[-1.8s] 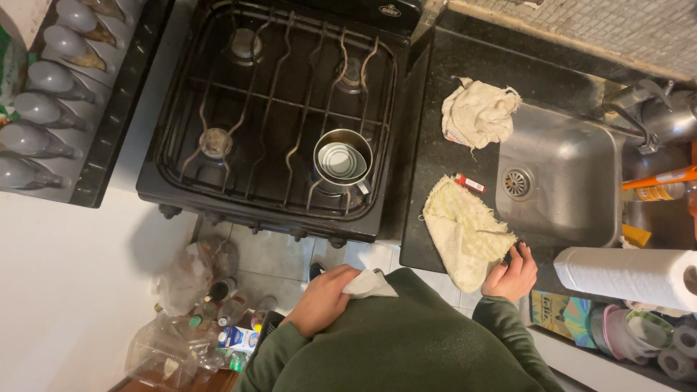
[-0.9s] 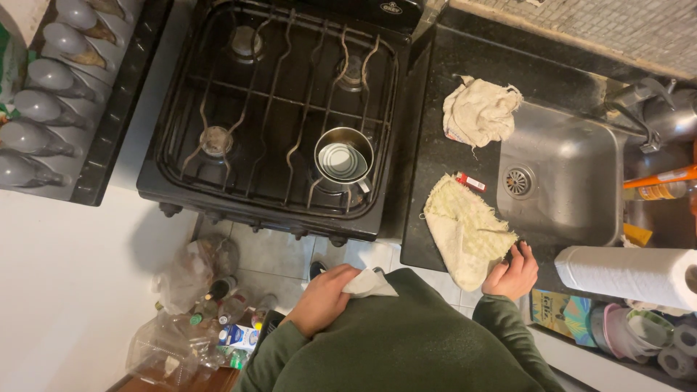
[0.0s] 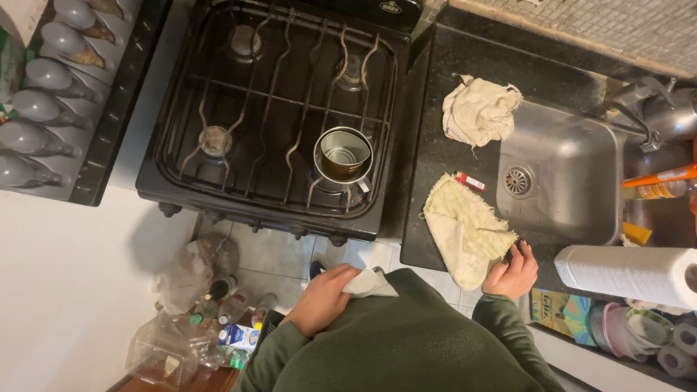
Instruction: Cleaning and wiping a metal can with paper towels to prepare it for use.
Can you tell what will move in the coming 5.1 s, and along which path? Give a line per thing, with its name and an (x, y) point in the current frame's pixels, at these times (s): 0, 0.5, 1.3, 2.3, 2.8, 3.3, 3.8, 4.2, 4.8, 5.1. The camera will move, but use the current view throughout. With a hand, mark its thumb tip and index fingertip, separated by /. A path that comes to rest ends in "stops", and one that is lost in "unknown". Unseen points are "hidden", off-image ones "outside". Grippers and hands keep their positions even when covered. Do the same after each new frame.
gold metal can: (343, 155) (343, 155) (343, 155) (343, 155) (343, 155) (343, 155) (343, 155) (343, 155) (343, 155) (368, 159)
frayed pale yellow cloth: (465, 230) (465, 230) (465, 230) (465, 230) (465, 230) (458, 230) (452, 222) (410, 151) (393, 154) (378, 149)
white paper towel sheet: (369, 284) (370, 284) (370, 283) (371, 285) (373, 286) (387, 301) (390, 308) stops
left hand: (348, 291)/(362, 274) (347, 291)/(361, 275) (348, 291)/(362, 276) (348, 293)/(362, 277) (350, 293)/(365, 277) (367, 303)/(380, 292) (367, 313)/(381, 299) (371, 317)/(382, 301) stops
right hand: (505, 261)/(512, 245) (505, 261)/(513, 244) (505, 261)/(513, 245) (507, 261)/(514, 245) (505, 257)/(515, 243) (479, 245)/(486, 245) (469, 199)/(469, 187) (415, 135)/(414, 126) (393, 145)/(390, 140) (380, 154)/(380, 146)

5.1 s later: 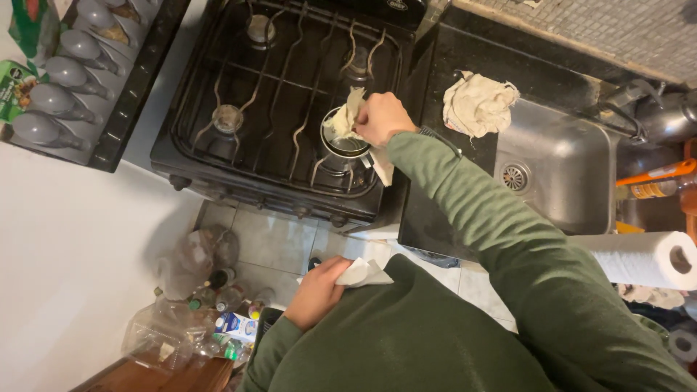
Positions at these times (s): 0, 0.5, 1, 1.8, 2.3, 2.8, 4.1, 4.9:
gold metal can: (346, 133) (349, 125) (362, 120) (459, 200) stops
frayed pale yellow cloth: (355, 122) (381, 133) (385, 124) (452, 187) (469, 218) (469, 218) (456, 222) (444, 223)
white paper towel sheet: (364, 273) (363, 273) (363, 274) (391, 283) (427, 293) (478, 295) (548, 208) (518, 226)
left hand: (342, 281)/(354, 268) (341, 281)/(353, 266) (341, 282)/(353, 267) (367, 284)/(387, 273) (405, 293)/(421, 281) (464, 295)/(452, 302) (408, 222)/(410, 215) (409, 212)/(414, 209)
right hand: (357, 128)/(358, 122) (378, 105)/(376, 100) (395, 105)/(396, 98) (486, 205)/(490, 203) (509, 259)/(514, 250) (489, 297)/(493, 295) (558, 223)/(571, 222) (534, 242)/(538, 229)

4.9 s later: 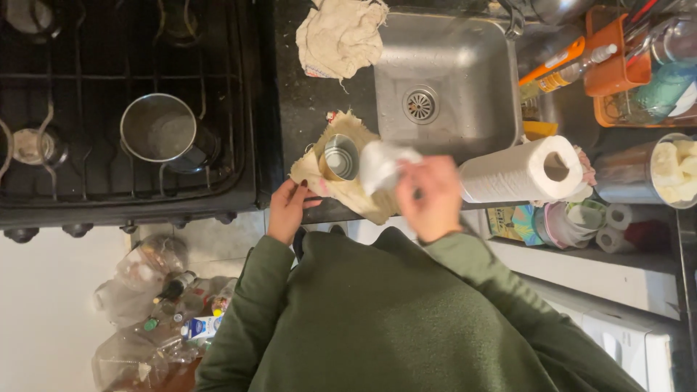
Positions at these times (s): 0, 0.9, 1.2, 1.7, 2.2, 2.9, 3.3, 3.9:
gold metal can: (339, 158) (338, 167) (331, 174) (338, 159) (344, 158) (393, 148) (401, 152) (401, 165)
frayed pale yellow cloth: (346, 180) (350, 151) (313, 168) (332, 138) (332, 104) (379, 101) (376, 101) (383, 112)
white paper towel sheet: (384, 166) (362, 181) (359, 184) (365, 176) (438, 181) (430, 170) (421, 174) (422, 193)
left hand: (305, 182)/(312, 176) (299, 183)/(308, 174) (288, 180)/(302, 159) (297, 147)/(321, 134) (294, 125)/(325, 109) (365, 119)/(384, 84) (367, 125)/(374, 98) (374, 132)/(381, 111)
right hand: (406, 176)/(403, 162) (367, 201)/(367, 196) (370, 215)/(369, 206) (376, 205)/(374, 197) (463, 205)/(469, 197) (425, 206)/(437, 212) (416, 210)/(408, 164) (405, 229)/(388, 180)

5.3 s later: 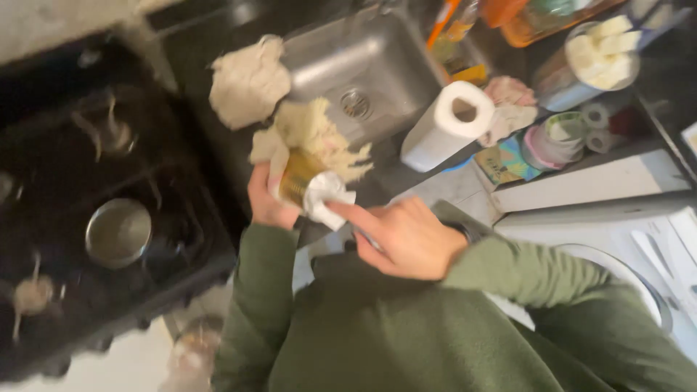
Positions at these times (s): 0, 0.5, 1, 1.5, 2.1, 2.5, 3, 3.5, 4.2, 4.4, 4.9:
gold metal can: (308, 183) (466, 264) outside outside outside outside outside outside outside outside outside
frayed pale yellow cloth: (305, 139) (500, 233) outside outside outside outside outside outside outside outside outside
white paper towel sheet: (328, 199) (470, 294) outside outside outside outside outside outside outside outside outside
left hand: (296, 169)/(293, 155) (449, 222)/(489, 221) outside outside outside outside outside outside outside outside outside
right hand: (362, 241)/(332, 203) (509, 335)/(519, 287) outside outside outside outside outside outside outside outside outside

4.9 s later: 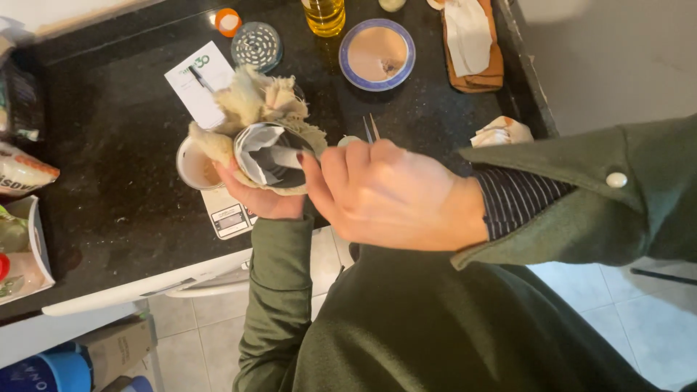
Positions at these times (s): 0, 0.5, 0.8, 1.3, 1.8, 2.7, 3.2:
gold metal can: (271, 154) (283, 154) (279, 153) (285, 155) (238, 215) (196, 249) (192, 232)
frayed pale yellow cloth: (253, 109) (251, 123) (235, 124) (242, 127) (209, 165) (143, 193) (141, 167)
white paper towel sheet: (261, 147) (301, 137) (297, 154) (304, 149) (261, 231) (179, 291) (169, 248)
metal table knife: (288, 158) (300, 157) (295, 150) (298, 181) (303, 219) (291, 259) (236, 243)
left hand: (217, 158)/(237, 126) (236, 157)/(252, 131) (241, 164)/(257, 168) (234, 153)/(249, 147) (170, 214)/(189, 172) (82, 274)/(91, 215) (131, 248)/(103, 200)
right hand: (353, 196)/(319, 149) (348, 194)/(324, 148) (348, 162)/(352, 156) (353, 177)/(349, 169) (358, 263)/(315, 223) (372, 268)/(322, 257) (320, 273)/(261, 243)

